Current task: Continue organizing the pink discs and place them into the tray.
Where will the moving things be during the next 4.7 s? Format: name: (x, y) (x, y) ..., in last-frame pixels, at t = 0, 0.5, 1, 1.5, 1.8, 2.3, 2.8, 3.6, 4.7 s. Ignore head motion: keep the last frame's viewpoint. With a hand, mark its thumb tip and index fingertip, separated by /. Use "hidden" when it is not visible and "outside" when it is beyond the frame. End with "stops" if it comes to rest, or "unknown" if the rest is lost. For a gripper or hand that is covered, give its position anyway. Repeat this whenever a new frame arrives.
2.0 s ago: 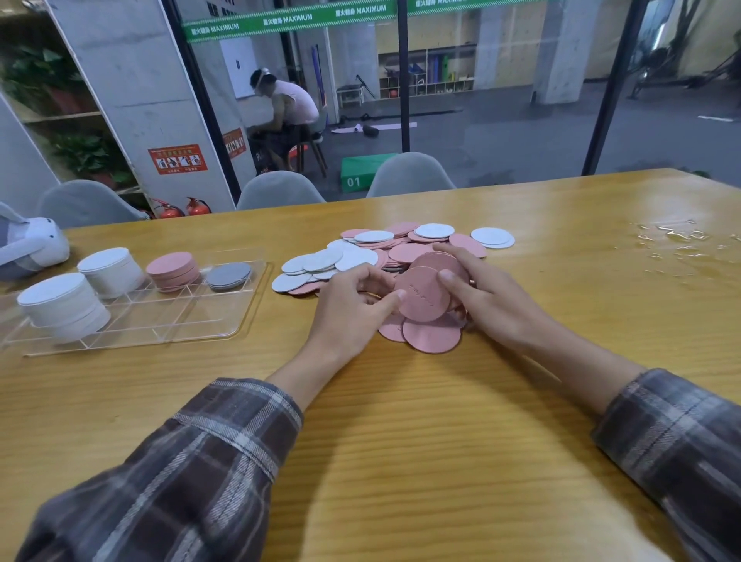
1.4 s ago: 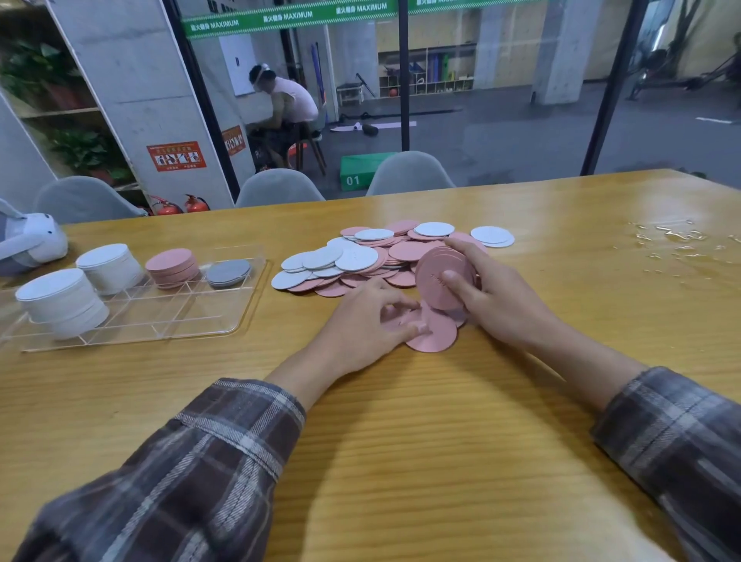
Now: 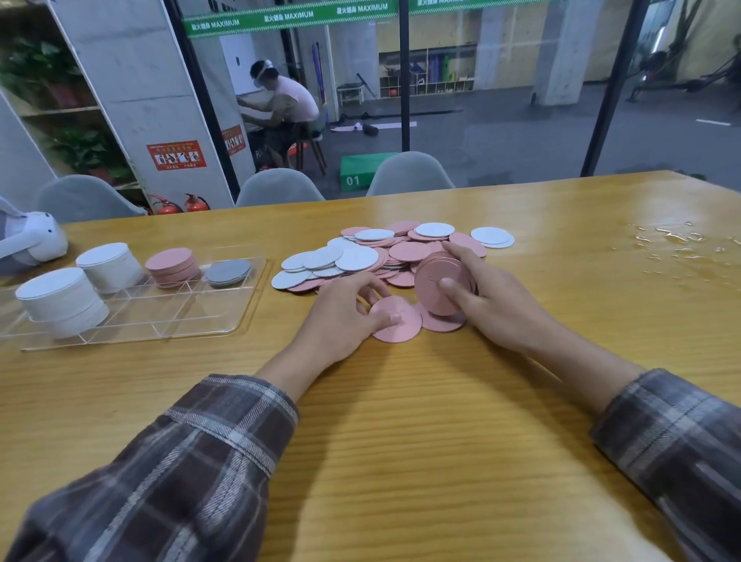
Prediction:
stack of pink discs: (443, 284) (440, 278) (440, 285) (449, 277) (451, 275) (440, 281) (431, 293) (426, 291) (416, 291)
pink disc: (395, 319) (425, 295) hidden hidden hidden hidden hidden hidden hidden
pink disc: (441, 320) (441, 320) (441, 320) (427, 324) (417, 318) (421, 304) hidden hidden hidden
left hand: (400, 317)/(388, 301) (406, 294)/(398, 286) (423, 302)/(405, 297) (426, 333)/(417, 306) (404, 308)/(400, 298) (402, 301)/(394, 294) (411, 296)/(398, 276) (405, 300)/(398, 258) (396, 302)/(398, 279)
right hand: (445, 281)/(444, 244) (446, 272)/(436, 244) (442, 280)/(445, 242) (452, 273)/(454, 238) (456, 269)/(454, 237) (444, 276)/(435, 246) (429, 289)/(428, 250) (431, 296)/(440, 245) (427, 296)/(427, 282)

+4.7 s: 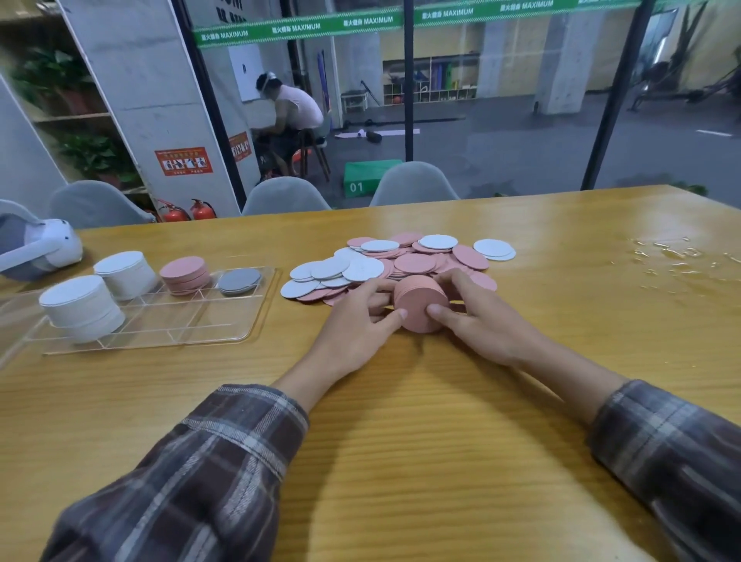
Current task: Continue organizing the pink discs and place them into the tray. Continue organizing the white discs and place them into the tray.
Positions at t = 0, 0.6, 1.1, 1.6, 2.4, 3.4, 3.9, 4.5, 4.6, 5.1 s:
stack of pink discs: (420, 304) (281, 295) (163, 289) (151, 302) (160, 310) stops
stack of white discs: hidden hidden hidden hidden hidden hidden hidden (358, 300) (366, 309) (395, 299)
white disc: hidden hidden hidden hidden hidden (356, 267) (356, 267) (356, 267) (356, 267) (372, 291)
left hand: (401, 313)/(403, 291) (263, 300)/(268, 282) (143, 297)/(150, 282) (129, 309)/(136, 322) (170, 290)/(178, 284) (344, 273)/(339, 253) (352, 296)/(349, 271) (370, 323)/(360, 296) (363, 310)/(365, 296) (382, 278)/(377, 272)
right hand: (431, 307)/(431, 294) (300, 293)/(300, 283) (181, 285)/(193, 267) (170, 291)/(173, 298) (208, 281)/(212, 277) (351, 285)/(352, 252) (362, 308)/(363, 274) (383, 324)/(386, 286) (383, 319)/(387, 284) (394, 299)/(396, 285)

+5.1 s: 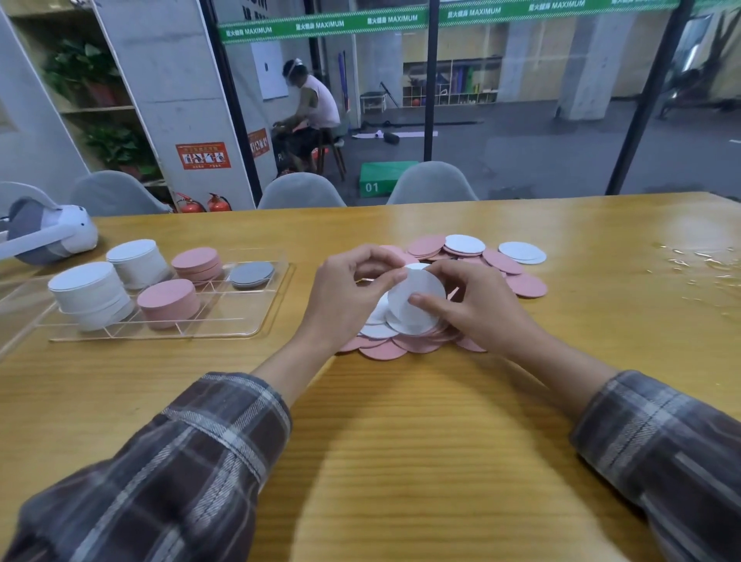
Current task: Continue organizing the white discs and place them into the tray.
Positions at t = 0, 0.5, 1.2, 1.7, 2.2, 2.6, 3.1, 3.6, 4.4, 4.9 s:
stack of white discs: (416, 300) (445, 281) (425, 295) (436, 288) (428, 295) (417, 301) (438, 286) (435, 287) (434, 292) (442, 282)
white disc: (393, 289) (409, 315) (421, 296) hidden hidden hidden hidden hidden hidden hidden
white disc: hidden hidden hidden (376, 305) (401, 308) hidden hidden hidden hidden hidden
left hand: (402, 277)/(398, 270) (404, 322)/(398, 295) (397, 294)/(392, 294) (382, 310)/(371, 288) (387, 298)/(389, 276) (391, 286)/(388, 271) (385, 314)/(374, 289) (380, 300)/(387, 274) (386, 306)/(376, 288) (374, 289)/(379, 278)
right hand: (415, 299)/(417, 284) (443, 279)/(445, 268) (424, 293)/(422, 281) (435, 280)/(436, 272) (437, 280)/(426, 287) (421, 298)/(415, 286) (444, 278)/(436, 271) (442, 277)/(433, 273) (436, 287)/(431, 272) (445, 276)/(439, 264)

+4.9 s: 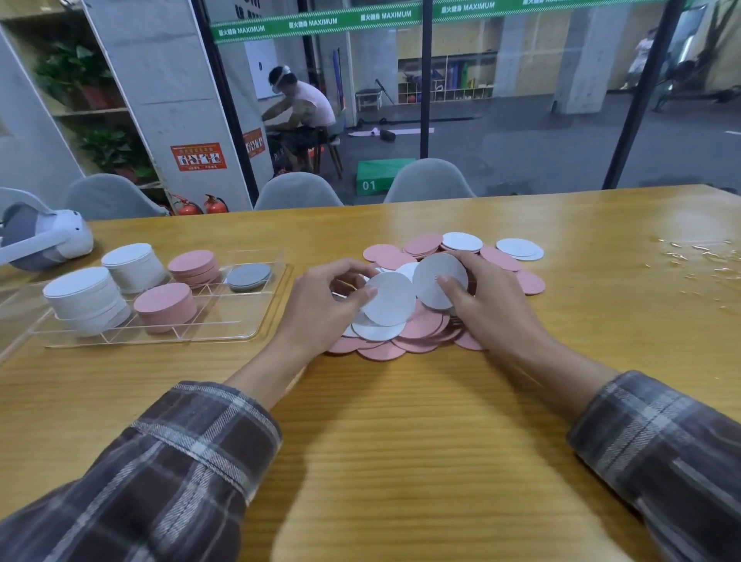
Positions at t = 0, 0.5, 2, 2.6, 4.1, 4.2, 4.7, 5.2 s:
stack of white discs: (440, 282) (419, 298) (426, 292) (412, 301) (431, 289) (432, 288) (419, 298) (413, 303)
white disc: (388, 298) (411, 301) hidden hidden hidden hidden hidden hidden
white disc: hidden hidden hidden hidden (379, 305) (382, 303) (399, 306) hidden
left hand: (371, 290)/(377, 278) (391, 296)/(383, 286) (385, 296)/(379, 286) (391, 294)/(394, 267) (380, 316)/(388, 278) (386, 313)/(385, 268) (398, 309)/(387, 284) (392, 293)/(392, 277)
right hand: (443, 275)/(437, 263) (417, 300)/(408, 276) (425, 287)/(416, 266) (408, 311)/(406, 274) (435, 287)/(427, 257) (436, 285)/(427, 254) (420, 290)/(406, 267) (412, 305)/(404, 270)

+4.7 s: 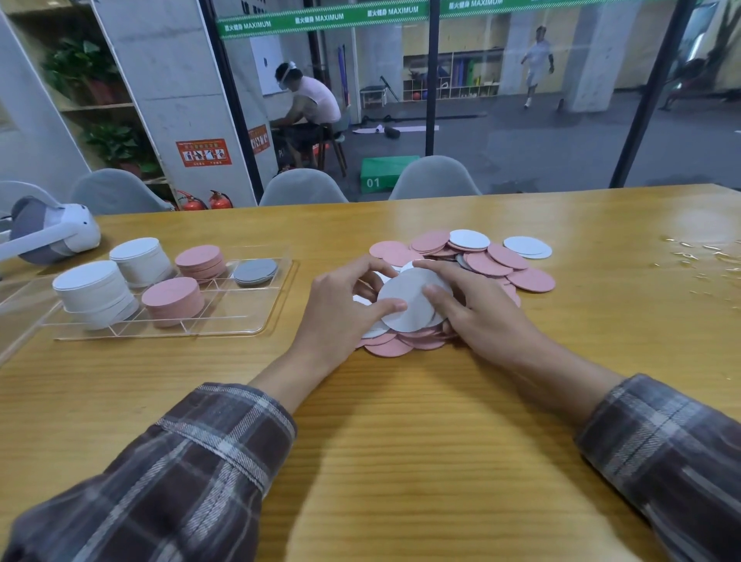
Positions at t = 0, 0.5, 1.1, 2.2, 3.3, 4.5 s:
white disc: hidden hidden hidden (368, 316) (400, 312) hidden
left hand: (406, 306)/(395, 280) (400, 290)/(400, 273) (377, 310)/(380, 284) (359, 305)/(351, 293) (385, 293)/(378, 291) (369, 308)/(371, 296)
right hand: (428, 287)/(414, 264) (420, 301)/(412, 266) (438, 288)/(430, 257) (424, 299)/(417, 264) (428, 289)/(413, 263) (426, 294)/(421, 256)

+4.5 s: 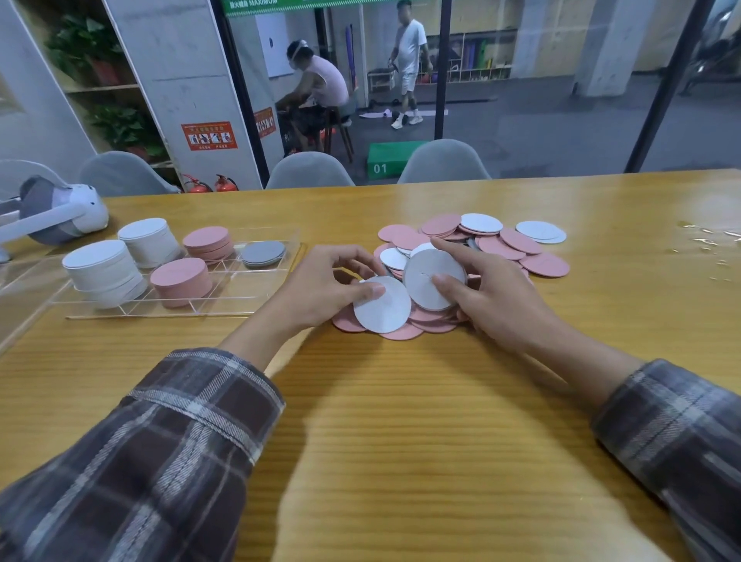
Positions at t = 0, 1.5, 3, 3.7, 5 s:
stack of white discs: (434, 279) (441, 277) (486, 272) (496, 269) (488, 271)
white disc: hidden hidden (406, 260) (434, 276) hidden
left hand: (379, 291)/(381, 278) (376, 293)/(368, 274) (420, 263)/(423, 250) (417, 273)/(422, 255) (452, 252)/(450, 246)
right hand: (438, 276)/(433, 238) (440, 272)/(443, 234) (485, 273)/(482, 236) (494, 269)/(492, 229) (488, 273)/(481, 231)

